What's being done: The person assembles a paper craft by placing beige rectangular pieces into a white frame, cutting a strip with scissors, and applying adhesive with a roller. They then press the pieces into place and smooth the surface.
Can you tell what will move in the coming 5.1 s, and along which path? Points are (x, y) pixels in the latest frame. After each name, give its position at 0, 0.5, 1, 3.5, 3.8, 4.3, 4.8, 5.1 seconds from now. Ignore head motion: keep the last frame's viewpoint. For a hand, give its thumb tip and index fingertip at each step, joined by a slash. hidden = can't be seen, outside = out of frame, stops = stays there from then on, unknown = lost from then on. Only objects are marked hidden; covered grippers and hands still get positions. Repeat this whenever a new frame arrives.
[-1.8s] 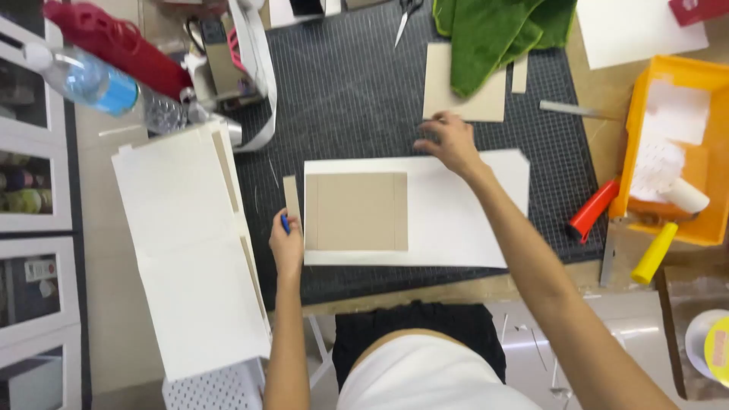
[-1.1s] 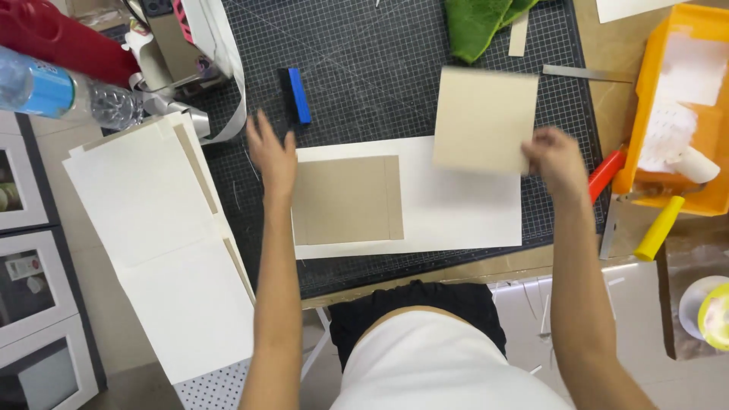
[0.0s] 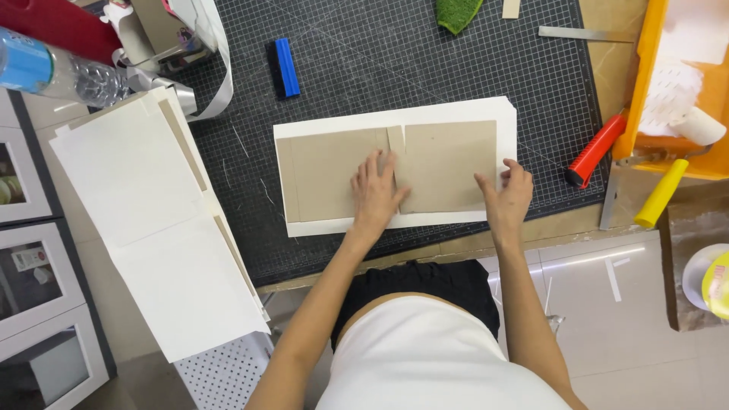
green cloth: (458, 14) (458, 14) (458, 14) hidden outside stops
narrow beige cardboard strip: (511, 9) (511, 9) (511, 9) (511, 9) outside (501, 91) (505, 156) (512, 139)
left hand: (407, 189)/(394, 155) (423, 211)/(408, 168) (422, 212)/(406, 169) (411, 221)/(411, 181) (412, 218)/(412, 180) (411, 212)/(413, 176) stops
right hand: (478, 176)/(505, 162) (493, 170)/(512, 151) (490, 170)/(509, 145) unknown

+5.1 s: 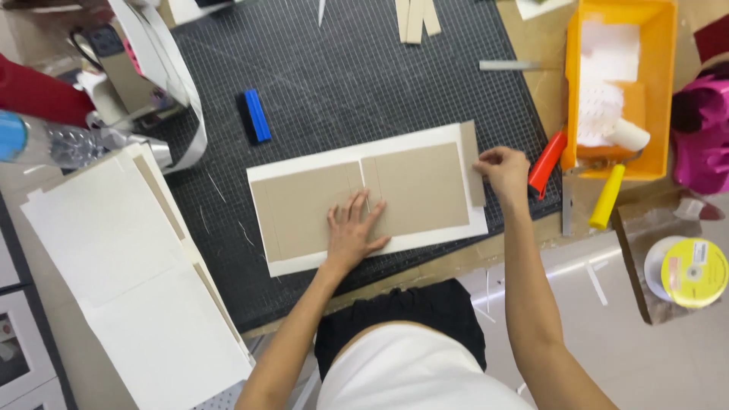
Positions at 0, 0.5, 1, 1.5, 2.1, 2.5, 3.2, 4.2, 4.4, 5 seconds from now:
narrow beige cardboard strip: (473, 163) (493, 16) stops
narrow beige cardboard strip: hidden (425, 9) (454, 38) (471, 175) (471, 180) (483, 73) (486, 21) stops
narrow beige cardboard strip: hidden hidden (421, 11) (421, 11) (421, 11) (421, 11) (414, 3) (469, 165) (471, 180) (472, 190)
right hand: (473, 162)/(479, 154) (413, 7)/outside (450, 45)/(453, 43) (475, 186)/(479, 177) (475, 191)/(477, 183) (485, 79)/(490, 74) (414, 28)/(431, 5) (479, 186)/(482, 175) (476, 193)/(478, 186) (476, 199)/(479, 192)

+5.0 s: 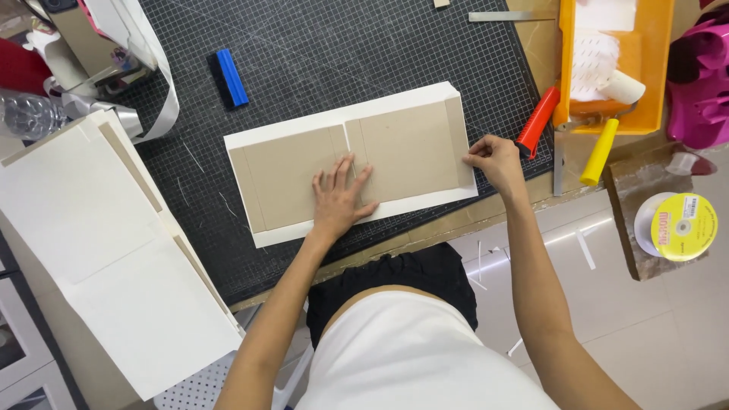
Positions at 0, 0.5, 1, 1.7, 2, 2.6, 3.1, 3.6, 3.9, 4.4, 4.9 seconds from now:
narrow beige cardboard strip: (360, 159) (360, 159) (360, 159) (360, 159) (360, 159) (360, 159) (361, 153) (382, 148) hidden hidden hidden
narrow beige cardboard strip: (459, 142) (460, 143) (462, 142) (457, 35) outside hidden hidden hidden hidden hidden hidden
bunch of beige cardboard strips: (442, 3) (442, 3) (442, 3) (442, 3) (442, 3) outside outside (390, 141) (403, 170) (405, 200) (401, 206)
left hand: (378, 203)/(371, 168) (378, 203)/(371, 168) (378, 203)/(371, 168) (374, 206)/(368, 169) (373, 209)/(366, 169) (372, 196)/(367, 170) (362, 172)/(356, 169) (379, 167)/(379, 153) (409, 201)/(384, 159) (410, 205)/(406, 187) (413, 210)/(407, 186)
right hand: (465, 160)/(468, 153) (465, 161)/(468, 153) (464, 161)/(468, 154) (463, 62)/(466, 52) outside outside outside (385, 170)/(379, 137) (388, 190)/(387, 163) (400, 226)/(397, 171) (404, 213)/(394, 182)

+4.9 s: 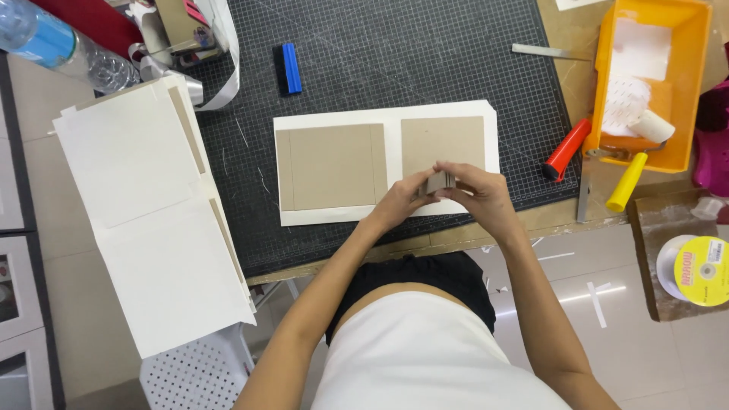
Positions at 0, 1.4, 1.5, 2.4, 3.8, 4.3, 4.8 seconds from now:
narrow beige cardboard strip: hidden hidden hidden hidden (405, 165) (424, 166) (420, 175)
bunch of beige cardboard strips: (440, 181) (448, 182) (448, 182) (447, 184) (452, 32) stops
left hand: (442, 204)/(439, 181) (443, 196)/(440, 181) (443, 195)/(440, 180) (441, 196)/(439, 182) (413, 174)/(405, 156) (408, 180)/(409, 158) (401, 185)/(405, 167)
right hand: (438, 196)/(435, 162) (439, 192)/(438, 167) (440, 192)/(439, 168) (438, 196)/(437, 169) (404, 163)/(404, 142) (445, 164)/(441, 156) (443, 179)/(444, 157)

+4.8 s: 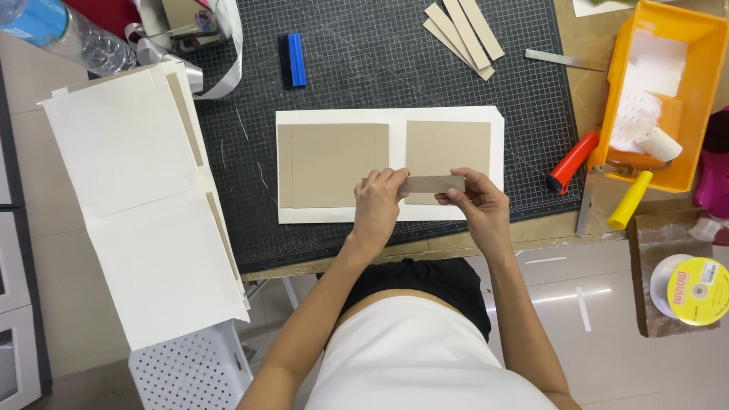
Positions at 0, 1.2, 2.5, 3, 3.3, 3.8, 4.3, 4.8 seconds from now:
black-handled scissors: outside outside (421, 155) (427, 186) (429, 196) (430, 201) (430, 204) (435, 207)
narrow beige cardboard strip: (424, 184) (403, 152) (371, 139) (376, 171) (380, 179) (382, 186) (383, 192) (388, 195)
left hand: (403, 192)/(409, 175) (398, 153)/(400, 167) (365, 142)/(363, 169) (369, 177)/(369, 202) (371, 186)/(371, 211) (373, 193)/(373, 217) (375, 198)/(377, 221) (381, 201)/(379, 223)
right hand: (448, 192)/(450, 169) (411, 151)/(404, 119) (431, 185)/(415, 176) (432, 220)/(421, 206) (434, 230)/(424, 214) (432, 235)/(425, 218) (438, 240)/(428, 221) (441, 242)/(430, 218)

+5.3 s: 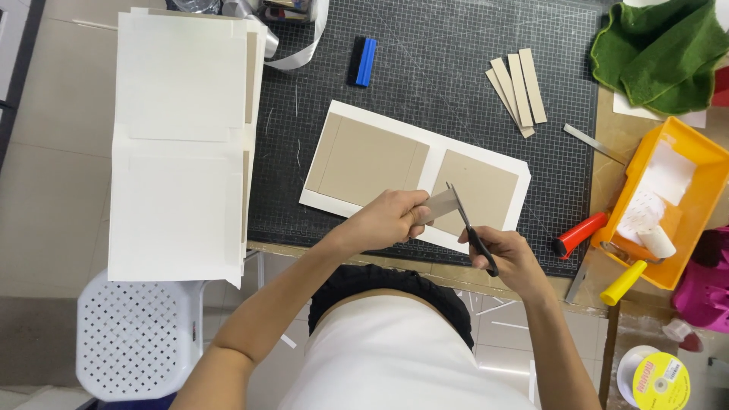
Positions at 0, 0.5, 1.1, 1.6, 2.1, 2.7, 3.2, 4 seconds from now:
black-handled scissors: (470, 230) (474, 232) (475, 232) (479, 234) (536, 339) (519, 271) (596, 63) hidden
narrow beige cardboard strip: (437, 205) (446, 210) (446, 212) (456, 219) (517, 315) (492, 258) (393, 189) (429, 179)
left hand: (430, 208)/(423, 228) (436, 213)/(430, 232) (435, 214)/(433, 233) (442, 221)/(441, 238) (507, 308)/(501, 321) (484, 257)/(481, 267) (397, 167)/(403, 161) (436, 174)/(430, 152)
right hand: (467, 262)/(458, 241) (470, 266)/(458, 243) (463, 259)/(461, 240) (470, 265)/(464, 244) (517, 356)/(510, 344) (506, 278)/(512, 266) (530, 100)/(547, 87) (495, 206)/(511, 208)

